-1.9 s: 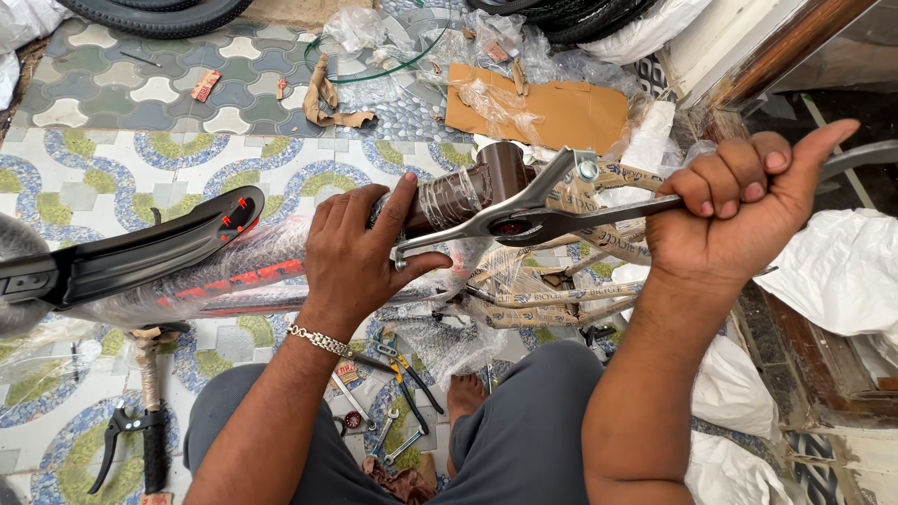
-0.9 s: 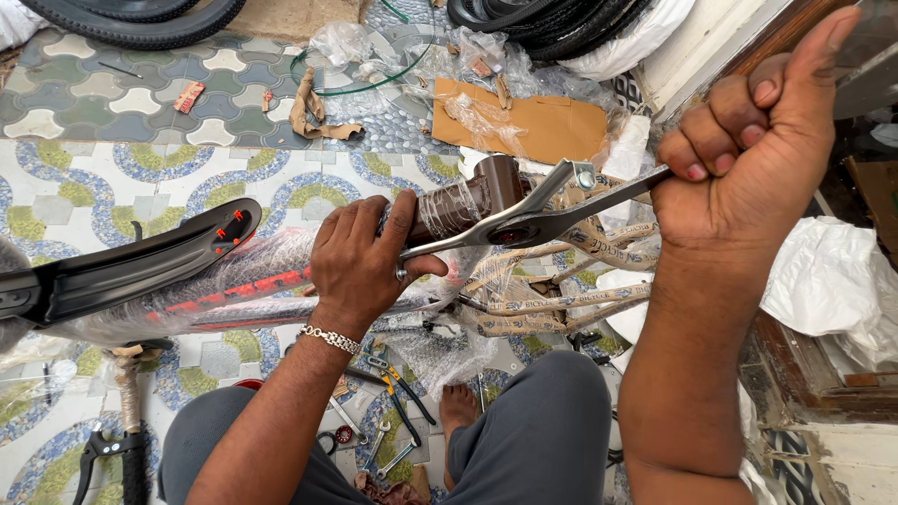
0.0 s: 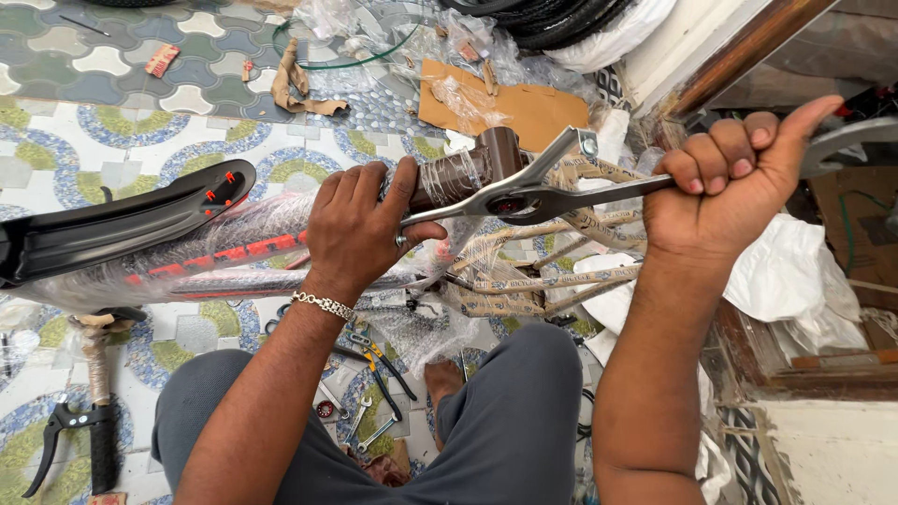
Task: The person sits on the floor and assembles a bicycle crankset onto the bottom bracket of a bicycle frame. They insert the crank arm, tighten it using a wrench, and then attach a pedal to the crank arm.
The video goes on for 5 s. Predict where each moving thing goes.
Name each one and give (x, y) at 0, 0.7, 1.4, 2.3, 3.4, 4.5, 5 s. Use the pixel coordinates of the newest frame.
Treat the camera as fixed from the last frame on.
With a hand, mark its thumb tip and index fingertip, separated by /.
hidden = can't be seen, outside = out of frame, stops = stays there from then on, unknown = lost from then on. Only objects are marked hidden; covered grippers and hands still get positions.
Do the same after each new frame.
large dark open-ended wrench: (673, 181) (658, 163) (664, 156) (657, 158) (680, 159) (665, 144) (658, 129)
plastic-wrapped bicycle frame: (382, 203) (398, 199) (401, 194) (396, 195) (403, 196) stops
left hand: (448, 232)/(407, 160) (453, 230)/(411, 162) (457, 226)/(417, 157) (455, 225)/(416, 156) (456, 223)/(420, 153) (460, 224)/(423, 154) (462, 218)/(421, 153)
right hand: (835, 132)/(755, 172) (843, 107)/(764, 119) (825, 92)/(777, 109) (817, 90)/(772, 107) (850, 115)/(788, 121) (831, 74)/(777, 86) (829, 24)/(771, 52)

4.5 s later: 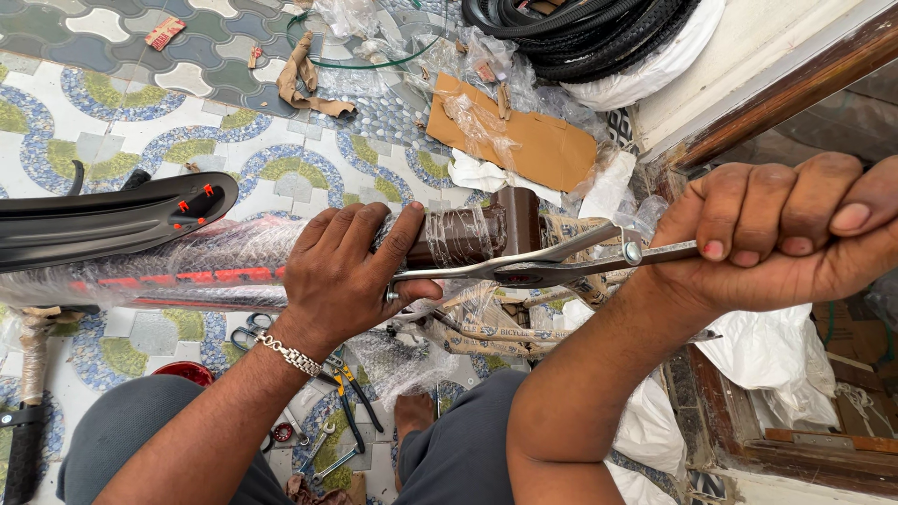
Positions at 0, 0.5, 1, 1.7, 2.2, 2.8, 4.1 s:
large dark open-ended wrench: (693, 250) (690, 237) (734, 277) (702, 369) (679, 380) (672, 391) (670, 380)
plastic-wrapped bicycle frame: (386, 252) (384, 253) (357, 262) (411, 268) stops
left hand: (443, 292)/(417, 207) (447, 288)/(413, 206) (444, 287)/(417, 206) (466, 379)/(459, 336) (500, 397)/(504, 376) (482, 386)/(484, 368) (484, 385)/(485, 364)
right hand: outside/(841, 221) outside/(845, 188) outside/(886, 270) (875, 398)/(792, 382) (843, 404)/(794, 399) (810, 424)/(782, 430) (831, 394)/(757, 397)

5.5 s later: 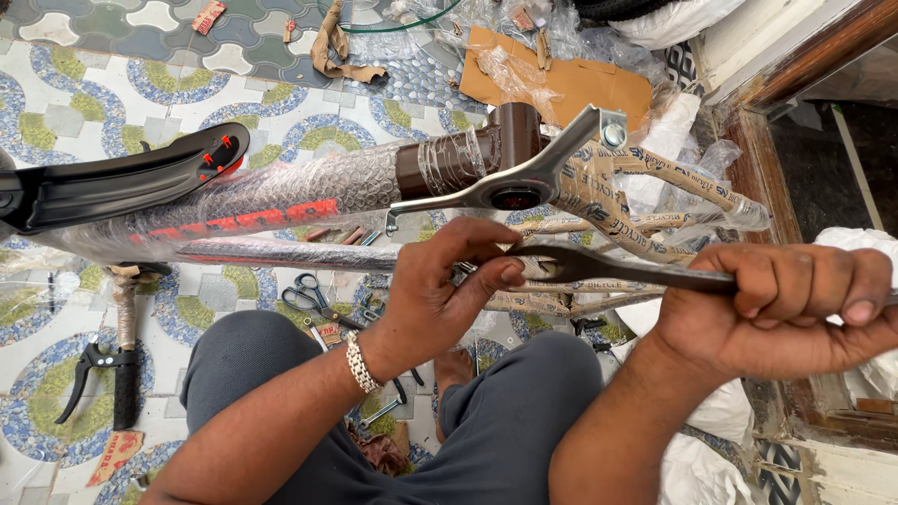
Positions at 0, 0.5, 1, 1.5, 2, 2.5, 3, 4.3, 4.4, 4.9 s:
large dark open-ended wrench: (710, 282) (672, 228) (667, 215) (667, 194) (675, 192) (684, 192) (678, 198) (678, 190) stops
plastic-wrapped bicycle frame: (379, 178) (398, 210) (389, 223) (379, 220) (382, 212) (382, 207) (367, 207) (354, 214) stops
left hand: (508, 271)/(505, 239) (496, 243)/(498, 152) (491, 239)/(507, 158) (490, 242)/(507, 159) (457, 203)/(511, 162) (425, 215)/(491, 160) (455, 235)/(484, 163) (453, 245)/(484, 174) (452, 247)/(484, 175) (457, 249)/(461, 156)
right hand: outside/(844, 323) (857, 270)/(772, 268) (849, 245)/(766, 247) (862, 203)/(774, 222) (868, 190)/(773, 222) (884, 190)/(782, 222) (853, 199)/(764, 232) (826, 168)/(759, 212) (826, 166)/(761, 211) (842, 150)/(771, 200)

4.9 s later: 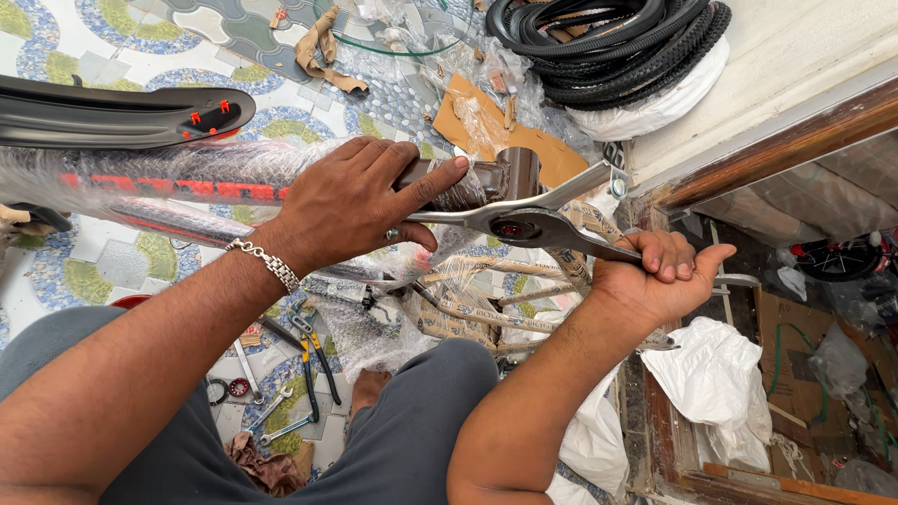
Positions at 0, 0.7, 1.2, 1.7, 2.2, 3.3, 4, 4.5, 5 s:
large dark open-ended wrench: (622, 255) (633, 247) (643, 242) (652, 236) (645, 257) (618, 276) (602, 276) (602, 272) (612, 267)
plastic-wrapped bicycle frame: (362, 178) (357, 175) (355, 178) (356, 180) (379, 182) (492, 246) (524, 220) (500, 234) (454, 247)
left hand: (435, 248)/(466, 162) (434, 246)/(463, 157) (435, 243)/(462, 157) (437, 245)/(465, 161) (434, 262)/(459, 158) (654, 254)/(641, 248) (696, 192)/(680, 229) (680, 185)/(667, 235) (650, 181)/(665, 226)
right hand: (741, 253)/(688, 279) (762, 239)/(705, 270) (773, 224)/(721, 258) (792, 215)/(738, 252) (799, 295)/(712, 289) (746, 318)/(681, 307) (735, 307)/(683, 307) (732, 301)/(680, 303) (738, 287)/(694, 297)

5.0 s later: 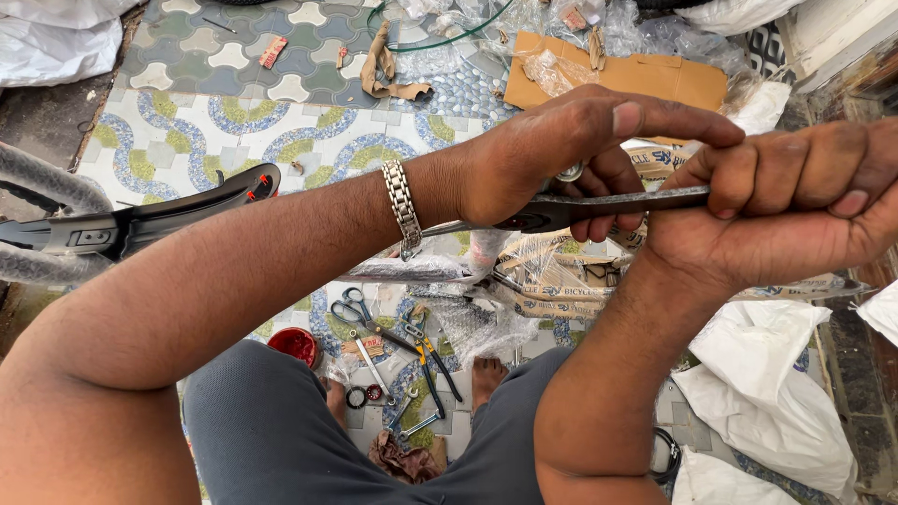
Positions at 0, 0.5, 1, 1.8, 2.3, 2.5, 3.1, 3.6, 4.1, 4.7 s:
large dark open-ended wrench: (695, 196) (703, 177) (704, 174) (692, 177) (716, 216) (726, 236) (770, 245) (733, 240) (739, 217) (724, 217)
plastic-wrapped bicycle frame: (414, 260) (417, 254) (410, 258) (425, 272) (423, 275) (419, 277) (364, 186) (353, 204) (420, 270) (336, 220)
left hand: (598, 106)/(710, 135) (600, 107)/(694, 114) (636, 158)/(643, 195) (582, 131)/(691, 108) (593, 178)/(665, 154) (603, 173)/(661, 174) (643, 158)/(683, 232) (664, 176)/(713, 243) (626, 181)/(688, 243) (544, 163)/(668, 140)
right hand: outside/(839, 203) (893, 132)/(838, 185) (819, 141)/(815, 193) outside/(854, 172) (844, 202)/(828, 248) (821, 226)/(826, 268) (747, 202)/(755, 229) (745, 191)/(719, 204) (817, 178)/(731, 197) outside/(887, 245)

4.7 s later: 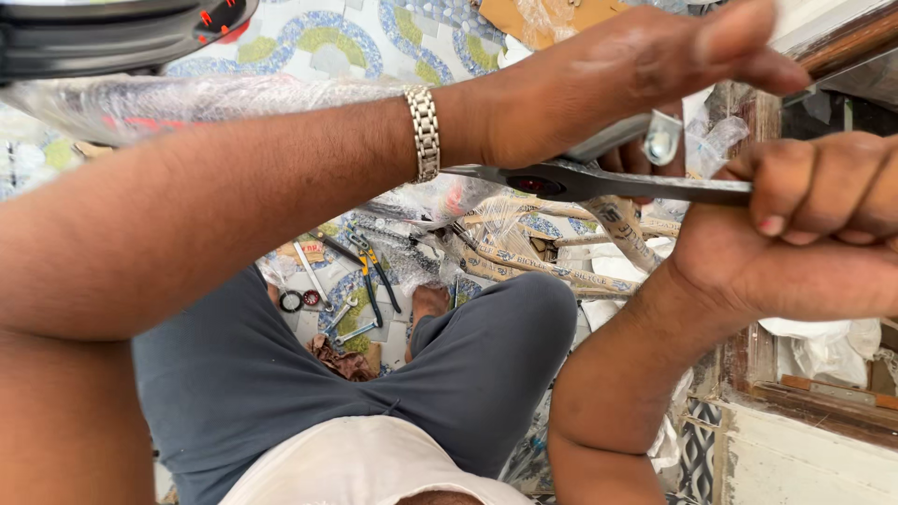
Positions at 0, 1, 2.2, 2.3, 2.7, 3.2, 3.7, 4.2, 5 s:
large dark open-ended wrench: (730, 192) (685, 201) (634, 217) (627, 189) (641, 171) (648, 172) (643, 198) (558, 284) hidden
plastic-wrapped bicycle frame: (351, 101) (314, 109) (343, 128) (328, 130) (340, 131) (342, 130) (332, 124) (321, 95) (199, 99)
left hand: (659, 83)/(758, 94) (653, 85)/(658, 140) (404, 169)/(372, 136) (400, 160)/(367, 138) (393, 161)/(367, 140) (401, 156)/(370, 152) (405, 158)/(375, 151) (383, 162)/(354, 139) (159, 161)/(148, 149)
right hand: outside/(867, 245) outside/(840, 250) (535, 160)/(586, 113) (521, 125)/(557, 101) (538, 119)/(560, 135) (549, 120)/(563, 137) (559, 153)/(636, 120) (545, 299)/(516, 263) (326, 358)/(324, 350)

